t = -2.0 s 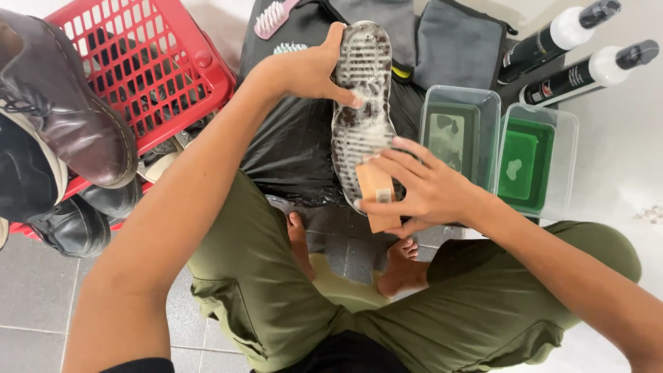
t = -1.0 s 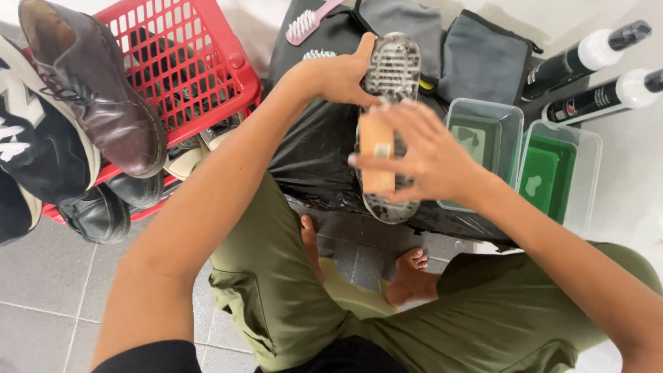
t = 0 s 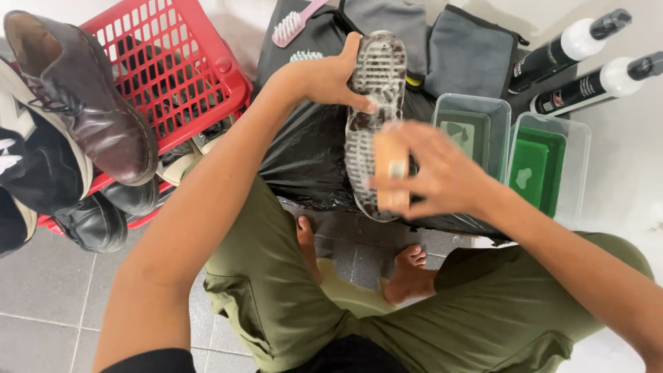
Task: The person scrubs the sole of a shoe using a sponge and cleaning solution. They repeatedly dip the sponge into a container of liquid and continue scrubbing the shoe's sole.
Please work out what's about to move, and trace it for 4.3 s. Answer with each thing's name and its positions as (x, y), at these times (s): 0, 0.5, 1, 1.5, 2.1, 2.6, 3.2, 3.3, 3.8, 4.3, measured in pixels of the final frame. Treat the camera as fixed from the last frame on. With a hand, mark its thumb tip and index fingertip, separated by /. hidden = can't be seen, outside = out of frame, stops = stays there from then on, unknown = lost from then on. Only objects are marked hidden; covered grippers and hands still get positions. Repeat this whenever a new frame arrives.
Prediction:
wooden block scrub brush: (392, 170) (374, 147) (374, 177) (383, 155) (377, 165) (397, 131) (383, 150) (393, 136) (374, 163) (388, 134)
left hand: (371, 112)/(353, 31) (374, 89)/(359, 39) (374, 84)/(357, 39) (375, 84)/(366, 41) (378, 81)/(368, 33) stops
right hand: (391, 208)/(370, 184) (373, 186)/(348, 156) (382, 217)/(356, 191) (379, 191)/(362, 163) (375, 200)/(355, 176) (393, 171)/(381, 139) (380, 189)/(359, 159) (386, 173)/(368, 143) (376, 202)/(350, 173) (379, 173)/(365, 144)

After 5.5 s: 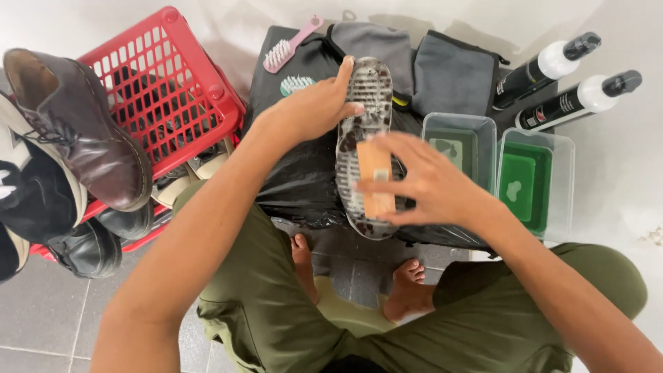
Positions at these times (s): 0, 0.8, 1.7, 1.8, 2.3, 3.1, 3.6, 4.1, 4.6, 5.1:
shoe with soapy ridged sole: (367, 146) (372, 148) (373, 148) (373, 148) (370, 152) (374, 159) (373, 161) (377, 164) (387, 158) (385, 165)
wooden block scrub brush: (376, 178) (380, 151) (379, 154) (380, 152) (377, 139) (377, 92) (390, 87) (406, 91) (424, 90) (401, 104)
left hand: (362, 107)/(349, 58) (365, 105)/(358, 56) (361, 105)/(357, 58) (361, 102)/(357, 58) (356, 111)/(353, 61) (356, 129)/(356, 67) (358, 133)/(356, 69) (387, 138)/(345, 108) (393, 135)/(357, 118) (384, 126)/(372, 117)
right hand: (378, 214)/(354, 187) (372, 187)/(357, 153) (358, 192)/(357, 162) (364, 185)/(353, 162) (386, 158)/(368, 127) (377, 110)/(367, 104) (390, 107)/(385, 98) (400, 106)/(394, 83) (405, 107)/(412, 66) (398, 118)/(376, 101)

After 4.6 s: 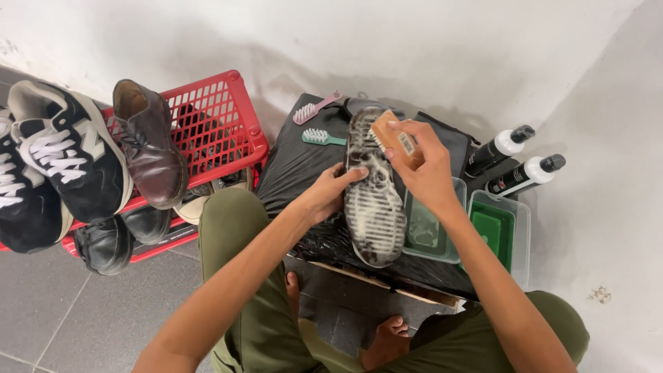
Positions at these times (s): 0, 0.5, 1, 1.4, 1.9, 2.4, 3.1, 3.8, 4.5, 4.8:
shoe with soapy ridged sole: (373, 188) (371, 195) (364, 191) (368, 194) (370, 195) (364, 185) (364, 186) (362, 188) (360, 195) (361, 196)
wooden block scrub brush: (398, 140) (381, 145) (399, 138) (413, 129) (389, 146) (395, 154) (369, 176) (374, 179) (369, 191) (371, 202)
left hand: (376, 166)/(355, 160) (372, 161)/(367, 163) (375, 162)/(359, 156) (367, 173)/(353, 164) (366, 157)/(357, 158) (354, 149)/(353, 151) (339, 144)/(377, 170) (352, 154)/(354, 166) (354, 165)/(340, 169) (351, 164)/(339, 171)
right hand: (385, 149)/(390, 124) (379, 154)/(366, 140) (396, 153)/(391, 146) (413, 144)/(400, 126) (386, 162)/(377, 150) (391, 172)/(384, 161) (367, 191)/(366, 185) (373, 193)/(365, 188) (352, 214)/(350, 174) (371, 238)/(359, 189)

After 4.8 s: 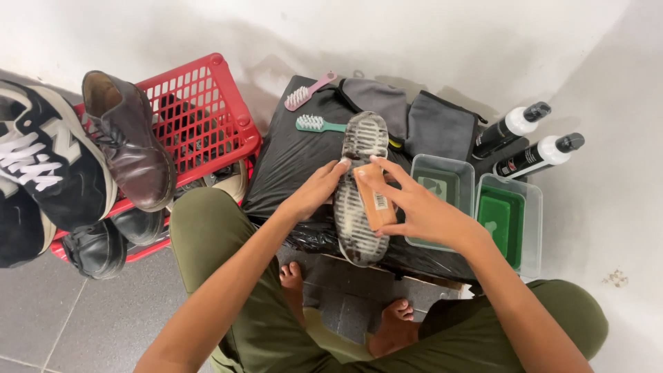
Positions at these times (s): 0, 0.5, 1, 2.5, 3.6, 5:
wooden block scrub brush: (375, 197) (362, 214) (365, 200) (357, 220) (371, 192) (362, 216)
left hand: (351, 156)/(338, 161) (347, 168)/(339, 165) stops
right hand: (376, 236)/(361, 183) (357, 249)/(344, 208) (351, 235)/(342, 188) (357, 256)/(336, 225) (359, 227)/(348, 197) (359, 250)/(341, 227)

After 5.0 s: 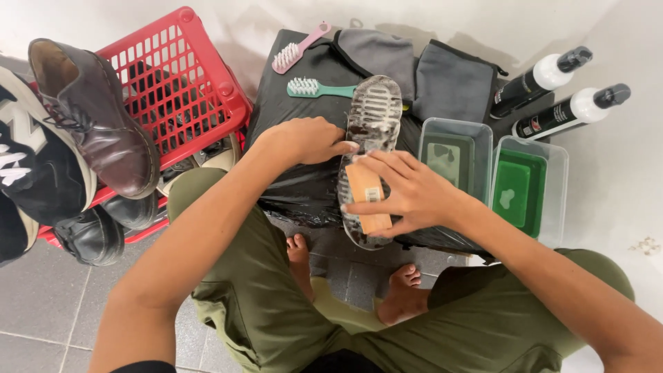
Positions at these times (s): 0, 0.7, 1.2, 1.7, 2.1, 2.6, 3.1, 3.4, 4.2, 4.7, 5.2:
wooden block scrub brush: (369, 197) (361, 195) (360, 187) (385, 188) (393, 156) (385, 160) (402, 120) (394, 132) (372, 188) (371, 177) (373, 183)
left hand: (352, 145)/(336, 144) (349, 140)/(334, 145) (342, 142)/(350, 121) (354, 150)/(377, 98) (353, 152)/(377, 98) (350, 150)/(375, 96) (356, 152)/(369, 89) stops
right hand: (366, 234)/(345, 210) (354, 234)/(335, 206) (351, 227)/(332, 197) (382, 229)/(362, 203) (377, 194)/(366, 163) (372, 197)/(360, 171) (382, 159)/(376, 126) (376, 169)/(367, 138) (361, 227)/(345, 205) (359, 215)/(344, 189) (364, 226)/(347, 198)

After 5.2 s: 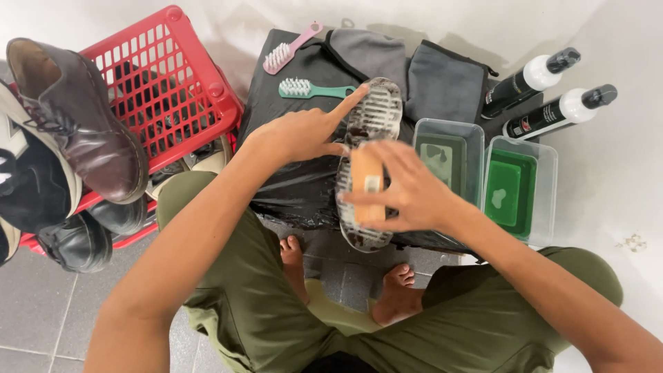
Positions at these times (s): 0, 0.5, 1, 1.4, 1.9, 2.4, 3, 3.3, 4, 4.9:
wooden block scrub brush: (368, 184) (361, 181) (354, 179) (346, 191) (356, 164) (366, 175) (365, 178) (373, 179) (375, 176) (368, 170)
left hand: (345, 154)/(361, 90) (343, 150)/(360, 90) (336, 133)/(369, 88) (336, 130)/(368, 87) (315, 121)/(369, 89) (337, 123)/(351, 80) (338, 148)/(339, 147) (356, 139)/(350, 150) (378, 137)/(357, 139) (361, 117)/(344, 120)
right hand: (360, 227)/(342, 200) (352, 223)/(332, 196) (344, 220)/(324, 190) (340, 228)/(319, 203) (345, 204)/(325, 176) (359, 213)/(337, 187) (353, 212)/(345, 181) (357, 211)/(354, 177) (360, 212)/(356, 178) (371, 210)/(344, 187)

